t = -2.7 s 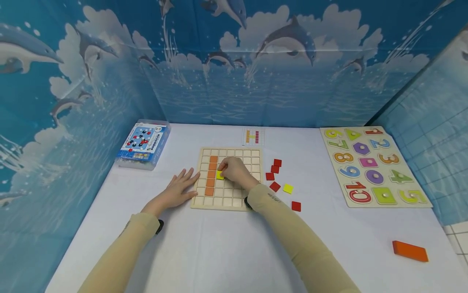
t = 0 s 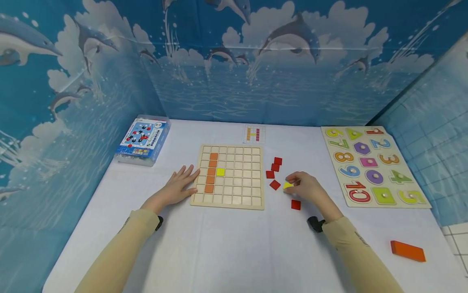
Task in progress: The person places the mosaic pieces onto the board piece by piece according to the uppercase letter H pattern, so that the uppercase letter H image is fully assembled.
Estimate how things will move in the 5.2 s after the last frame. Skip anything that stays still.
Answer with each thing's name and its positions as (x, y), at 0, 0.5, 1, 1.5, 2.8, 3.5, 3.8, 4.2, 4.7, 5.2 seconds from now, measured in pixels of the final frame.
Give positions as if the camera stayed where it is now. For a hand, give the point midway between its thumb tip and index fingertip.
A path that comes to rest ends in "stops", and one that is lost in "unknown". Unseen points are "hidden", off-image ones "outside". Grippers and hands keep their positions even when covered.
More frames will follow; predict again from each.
yellow square mosaic tile: (288, 186) (288, 186) (291, 185) (272, 175) (229, 172) stops
right hand: (292, 185) (294, 189) (298, 189) (282, 176) (237, 171) (239, 170) (255, 159) (282, 152) (286, 156) (284, 161)

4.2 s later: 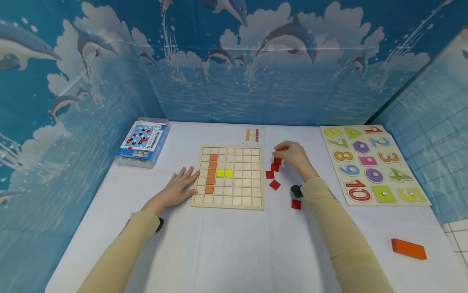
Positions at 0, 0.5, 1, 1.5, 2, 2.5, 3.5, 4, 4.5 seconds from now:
red square mosaic tile: (278, 161) (277, 161) (279, 157) (278, 158) (278, 158) (278, 150) (239, 156) stops
right hand: (281, 152) (285, 156) (283, 161) (283, 162) (283, 163) (279, 155) (246, 155) stops

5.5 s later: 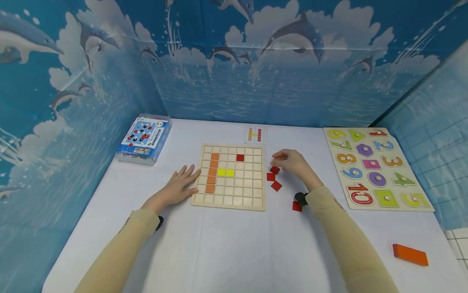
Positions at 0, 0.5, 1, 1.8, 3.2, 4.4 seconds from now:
red square mosaic tile: (275, 170) (275, 170) (275, 168) (265, 159) (240, 165) (240, 165)
right hand: (279, 160) (282, 165) (282, 171) (272, 157) (248, 164) (277, 165)

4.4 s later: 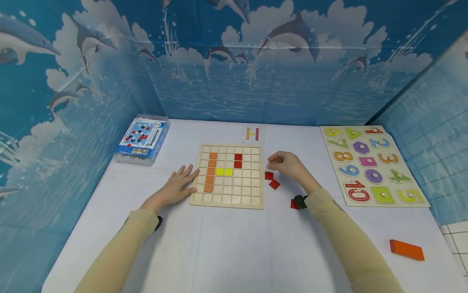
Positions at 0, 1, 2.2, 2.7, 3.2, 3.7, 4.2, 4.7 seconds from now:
red square mosaic tile: (268, 176) (268, 175) (269, 172) (251, 167) (239, 169) (238, 172) stops
right hand: (275, 164) (275, 174) (277, 170) (260, 165) (248, 168) (245, 171) (245, 172) (250, 169)

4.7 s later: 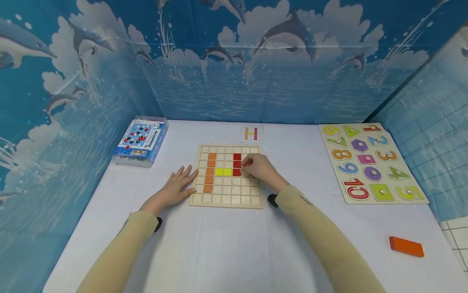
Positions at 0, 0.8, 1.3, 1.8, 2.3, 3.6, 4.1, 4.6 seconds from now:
red square mosaic tile: (273, 184) (273, 184) (274, 180) (274, 181) (276, 181) (239, 175) (237, 179) (236, 180)
right hand: (249, 169) (279, 173) (278, 181) (278, 184) (280, 183) (247, 175) (245, 179) (244, 180)

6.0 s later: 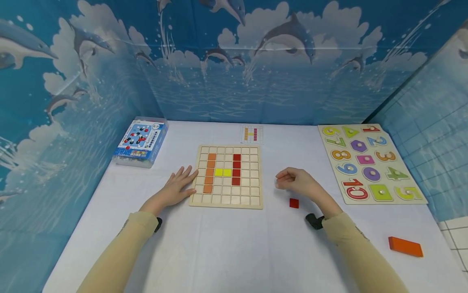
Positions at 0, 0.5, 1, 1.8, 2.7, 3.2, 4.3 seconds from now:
red square mosaic tile: (294, 203) (294, 203) (294, 203) (295, 201) (256, 184) (237, 185) (235, 190)
right hand: (283, 181) (295, 189) (298, 197) (300, 203) (264, 185) (244, 186) (243, 190)

